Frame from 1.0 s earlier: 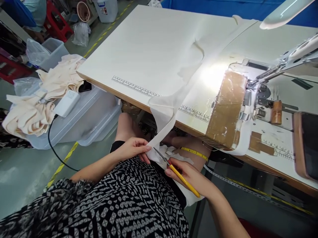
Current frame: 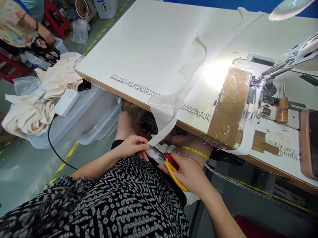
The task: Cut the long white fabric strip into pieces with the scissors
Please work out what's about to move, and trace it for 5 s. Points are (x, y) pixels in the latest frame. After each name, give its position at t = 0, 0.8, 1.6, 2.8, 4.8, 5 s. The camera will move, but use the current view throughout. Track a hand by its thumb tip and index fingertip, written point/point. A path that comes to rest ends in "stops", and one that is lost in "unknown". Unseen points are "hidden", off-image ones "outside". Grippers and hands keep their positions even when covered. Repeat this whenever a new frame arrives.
scissors with yellow and red handles: (169, 165) (189, 177) (180, 174) (171, 165) (223, 215) (184, 183)
long white fabric strip: (178, 97) (176, 96) (156, 87) (153, 90) (179, 92) (177, 95)
left hand: (154, 146)/(150, 151) (148, 126)/(148, 128) (160, 145)/(156, 149) (159, 146)/(153, 150) (155, 145)/(150, 146) (154, 148)/(150, 151)
right hand: (160, 163)/(174, 168) (177, 172)/(187, 179) (169, 170)/(176, 176) (161, 163)/(175, 168) (207, 207)/(211, 207) (174, 181)/(178, 186)

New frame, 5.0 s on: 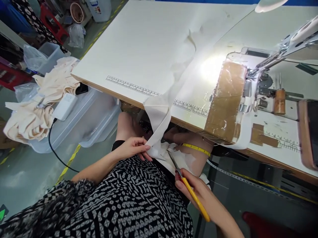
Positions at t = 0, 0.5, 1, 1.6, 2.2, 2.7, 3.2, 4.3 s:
scissors with yellow and red handles: (185, 180) (170, 163) (168, 162) (168, 162) (197, 177) (182, 172) (175, 167) (170, 164)
long white fabric strip: (171, 93) (170, 94) (171, 94) (173, 94) (156, 80) (150, 85) stops
left hand: (152, 146)/(149, 150) (150, 145)/(148, 150) (150, 144)/(147, 150) (145, 137)/(145, 133) (126, 132)/(126, 129) (158, 148)/(154, 151) (158, 144)/(155, 149) (158, 146)/(153, 151)
right hand: (174, 179)/(178, 184) (160, 164)/(173, 167) (160, 161)/(174, 166) (160, 161)/(175, 167) (183, 175)/(192, 182) (169, 170)/(179, 176) (165, 168)/(177, 172) (161, 162)/(175, 169)

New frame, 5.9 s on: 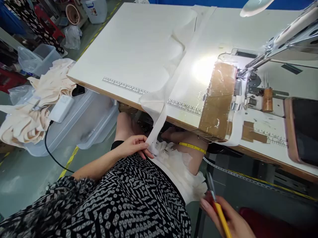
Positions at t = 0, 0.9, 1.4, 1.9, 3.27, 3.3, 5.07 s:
scissors with yellow and red handles: (218, 206) (165, 161) (162, 159) (170, 167) (170, 163) (169, 163) (248, 192)
long white fabric strip: (169, 87) (166, 92) (165, 93) (168, 93) (148, 90) (148, 90) (139, 100)
left hand: (152, 144)/(149, 147) (145, 144)/(144, 149) (146, 145)/(143, 151) (150, 127)/(150, 125) (151, 143)/(148, 148) (151, 143)/(148, 148) (151, 83)/(150, 78)
right hand: (200, 202)/(204, 202) (155, 162)/(170, 165) (153, 158)/(167, 162) (161, 166)/(174, 171) (159, 165)/(170, 168) (158, 165)/(170, 168) (240, 191)/(233, 194)

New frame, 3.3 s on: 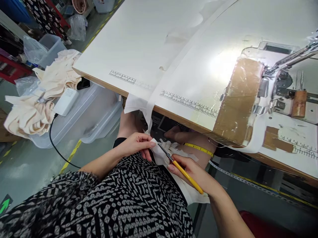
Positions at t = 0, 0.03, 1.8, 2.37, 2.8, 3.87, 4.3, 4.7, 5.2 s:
scissors with yellow and red handles: (176, 165) (176, 165) (264, 203) (240, 209) (226, 212) (170, 166) (169, 165) (172, 167) (203, 181)
long white fabric strip: (159, 86) (159, 86) (147, 97) (170, 97) (182, 88) (184, 94) (185, 94) (186, 94) (169, 85)
left hand: (158, 144)/(154, 148) (158, 144)/(154, 148) (163, 79)/(161, 72) (171, 81)/(169, 84) (156, 142)/(151, 143) (154, 146)/(151, 150) (155, 149)/(150, 152) (149, 136)/(149, 129) (130, 124)/(131, 123)
right hand: (165, 166)/(177, 170) (164, 166)/(177, 170) (256, 202)/(245, 204) unknown

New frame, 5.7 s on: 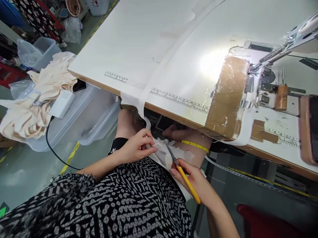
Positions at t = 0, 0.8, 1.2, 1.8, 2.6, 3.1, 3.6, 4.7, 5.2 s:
scissors with yellow and red handles: (181, 171) (171, 163) (170, 163) (170, 162) (255, 195) (231, 195) (213, 196) (163, 160) (161, 158)
long white fabric strip: (151, 81) (149, 83) (149, 84) (149, 84) (136, 99) (165, 92) (172, 85) (171, 89) (171, 90)
left hand: (158, 150)/(154, 151) (155, 141)/(151, 146) (155, 141)/(152, 146) (156, 144)/(151, 149) (156, 73)/(157, 67) (164, 68)/(163, 71) (149, 141)/(146, 142) (146, 146)/(144, 149) (147, 147)/(143, 150)
right hand: (169, 168)/(177, 174) (161, 165)/(173, 169) (160, 162)/(175, 168) (161, 161)/(176, 168) (237, 190)/(238, 197) unknown

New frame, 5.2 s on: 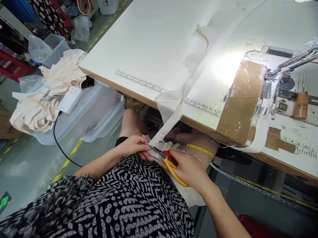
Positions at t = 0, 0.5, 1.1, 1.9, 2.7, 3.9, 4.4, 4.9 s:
scissors with yellow and red handles: (167, 160) (173, 165) (199, 180) (183, 166) (175, 163) (198, 167) (211, 189) (224, 212)
long white fabric strip: (184, 91) (186, 92) (169, 78) (168, 86) (167, 88) (172, 84) (166, 96) (180, 88)
left hand: (155, 148)/(150, 151) (150, 126)/(149, 117) (124, 129)/(126, 127) (163, 145)/(158, 148) (162, 142)/(157, 147) (176, 116)/(177, 107) (176, 75)/(175, 80) (155, 143)/(151, 145)
right hand: (160, 161)/(173, 164) (165, 164)/(179, 170) (187, 176)/(194, 183) (173, 167)/(179, 172) (165, 161)/(177, 168) (181, 159)/(183, 159) unknown

